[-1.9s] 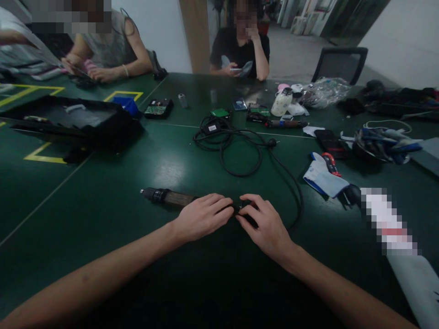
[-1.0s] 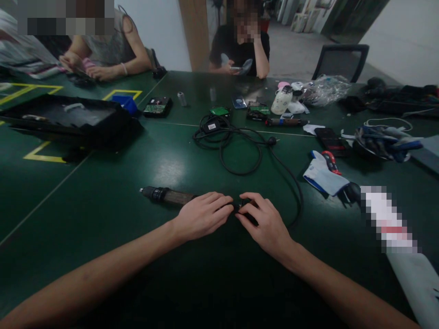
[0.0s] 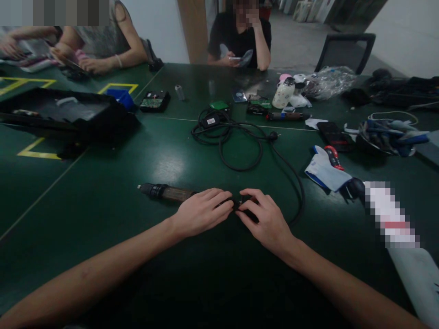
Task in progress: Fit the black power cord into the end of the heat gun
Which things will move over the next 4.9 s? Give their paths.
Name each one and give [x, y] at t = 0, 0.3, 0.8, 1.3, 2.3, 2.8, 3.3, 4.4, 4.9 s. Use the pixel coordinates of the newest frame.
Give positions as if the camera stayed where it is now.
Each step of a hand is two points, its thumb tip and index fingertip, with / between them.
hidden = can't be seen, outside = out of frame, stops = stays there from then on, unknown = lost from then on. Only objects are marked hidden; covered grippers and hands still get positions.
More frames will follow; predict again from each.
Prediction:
black and brown heat gun: [185, 196] [185, 196] [184, 197] [169, 186] [89, 170] [132, 173] [190, 197] [182, 189] [183, 194]
black power cord: [261, 155] [261, 155] [262, 154] [264, 155] [228, 152] [230, 163] [262, 155] [264, 156] [261, 155]
left hand: [228, 213]/[231, 206] [227, 213]/[232, 205] [231, 215]/[237, 206] [215, 194]/[219, 190] [148, 151]/[139, 147] [186, 171]/[183, 165] [230, 223]/[237, 214] [223, 197]/[227, 186] [224, 209]/[228, 199]
right hand: [241, 212]/[240, 211] [241, 212]/[240, 211] [243, 213]/[241, 214] [248, 214]/[243, 209] [251, 211]/[242, 209] [248, 212]/[239, 210] [252, 210]/[246, 214] [250, 207]/[248, 204] [244, 207]/[247, 210]

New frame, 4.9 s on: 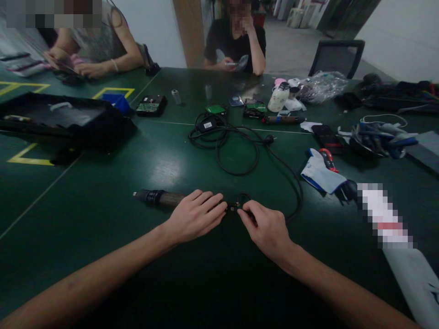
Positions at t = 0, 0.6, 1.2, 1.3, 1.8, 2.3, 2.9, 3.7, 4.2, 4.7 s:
left hand: [222, 214]/[226, 204] [222, 225]/[228, 215] [226, 223]/[228, 213] [226, 223]/[229, 214] [227, 226]/[231, 218] stops
right hand: [241, 212]/[244, 215] [232, 229]/[233, 227] [236, 225]/[243, 232] stops

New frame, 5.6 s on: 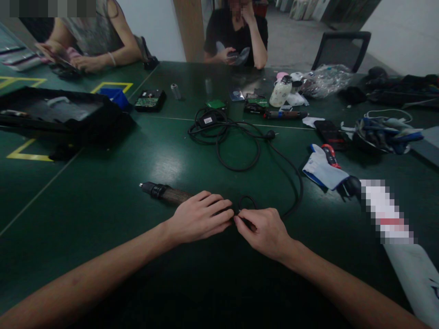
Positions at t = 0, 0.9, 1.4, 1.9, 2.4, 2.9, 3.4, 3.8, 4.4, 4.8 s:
left hand: [228, 222]/[232, 213] [227, 223]/[232, 213] [227, 220]/[231, 211] [227, 222]/[233, 214] [227, 220]/[230, 212] [226, 224]/[233, 223] [228, 221]/[233, 219] [227, 222]/[233, 220] [228, 222]/[235, 217] [228, 222]/[241, 216]

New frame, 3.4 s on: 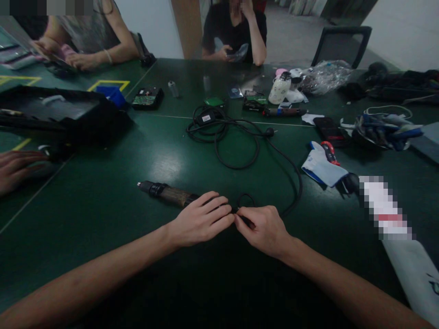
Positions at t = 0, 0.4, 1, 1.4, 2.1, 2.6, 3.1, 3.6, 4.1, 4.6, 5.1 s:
left hand: [226, 220]/[231, 217] [225, 221]/[231, 218] [226, 220]/[234, 215] [226, 220]/[239, 215] [226, 219]/[242, 211] stops

